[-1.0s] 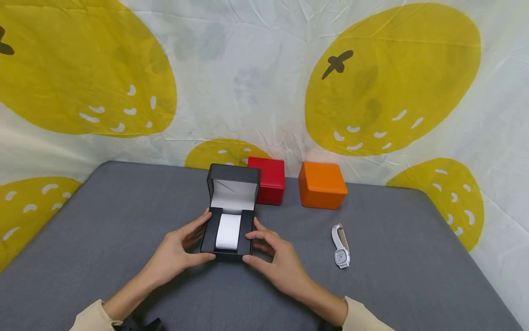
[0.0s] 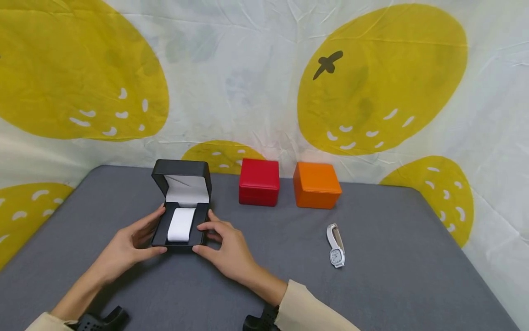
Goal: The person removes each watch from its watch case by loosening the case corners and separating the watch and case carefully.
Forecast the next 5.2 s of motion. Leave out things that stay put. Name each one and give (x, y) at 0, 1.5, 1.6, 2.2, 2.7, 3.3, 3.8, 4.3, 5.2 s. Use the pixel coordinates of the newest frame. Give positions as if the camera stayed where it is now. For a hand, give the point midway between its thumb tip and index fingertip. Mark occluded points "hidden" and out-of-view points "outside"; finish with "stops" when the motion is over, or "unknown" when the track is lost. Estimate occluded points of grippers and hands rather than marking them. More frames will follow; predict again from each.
white wristwatch: (336, 247) (336, 247) (336, 247) (336, 247) (336, 247) (336, 247) (336, 247) (346, 248) (347, 249)
left hand: (169, 229) (160, 229) (160, 229) (167, 227) (183, 219) (220, 216) (236, 206) (240, 202) (247, 196)
right hand: (200, 240) (195, 238) (195, 237) (214, 236) (261, 239) (310, 242) (332, 241) (346, 239) (293, 209)

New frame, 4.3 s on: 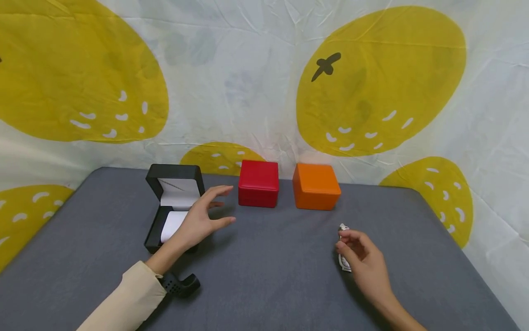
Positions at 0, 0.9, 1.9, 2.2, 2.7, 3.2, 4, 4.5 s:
red watch box: (259, 184) (259, 184) (259, 184) (258, 184) (259, 184) (258, 192) (264, 221) (261, 237)
left hand: (239, 203) (246, 197) (250, 194) (249, 189) (249, 185) (247, 192) (248, 227) (244, 248)
right hand: (345, 240) (292, 211) (279, 195) (278, 194) (278, 192) (279, 202) (288, 237) (288, 255)

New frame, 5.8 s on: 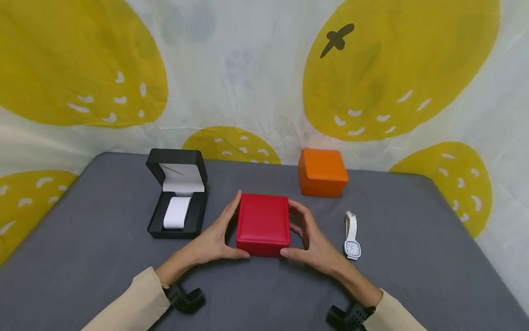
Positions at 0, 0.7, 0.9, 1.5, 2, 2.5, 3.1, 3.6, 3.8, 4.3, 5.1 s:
right hand: (290, 226) (290, 224) (291, 223) (290, 223) (290, 220) (291, 218) (292, 214) (292, 211) (293, 210) (292, 205) (293, 200)

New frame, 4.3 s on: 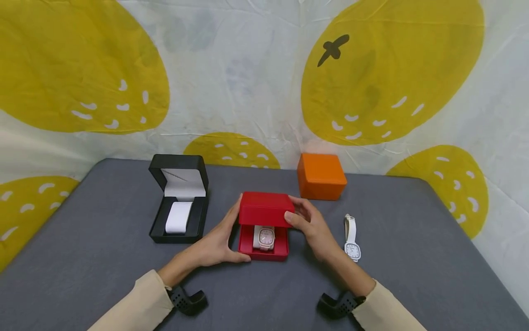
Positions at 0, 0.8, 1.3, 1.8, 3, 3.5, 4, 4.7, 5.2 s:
red watch box: (265, 225) (265, 225) (265, 225) (265, 226) (265, 223) (265, 221) (265, 219) (266, 215) (265, 214)

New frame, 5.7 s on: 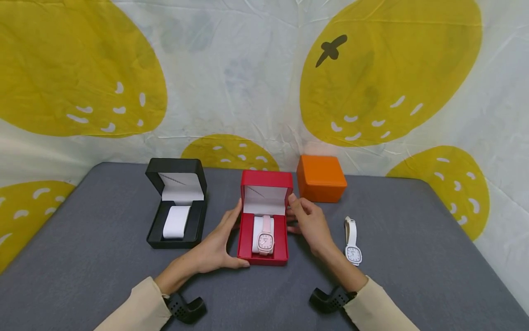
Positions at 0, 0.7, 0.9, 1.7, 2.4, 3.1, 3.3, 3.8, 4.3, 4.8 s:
left hand: (251, 232) (251, 232) (250, 230) (259, 232) (263, 234) (262, 234) (263, 235) (263, 233) (265, 233) (263, 228)
right hand: (292, 202) (292, 204) (291, 209) (284, 238) stops

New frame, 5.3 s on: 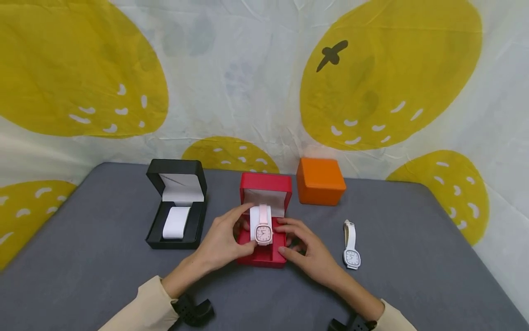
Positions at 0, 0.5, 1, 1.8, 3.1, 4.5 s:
pink wristwatch: (264, 230) (275, 236) (293, 241) (318, 243) (324, 250) (329, 252)
white watch cushion: (256, 224) (269, 230) (286, 235) (310, 239) (315, 245) (316, 246)
left hand: (261, 226) (273, 231) (290, 235) (315, 237) (319, 244) (318, 245)
right hand: (283, 241) (299, 236) (310, 239) (328, 241) (325, 245) (327, 248)

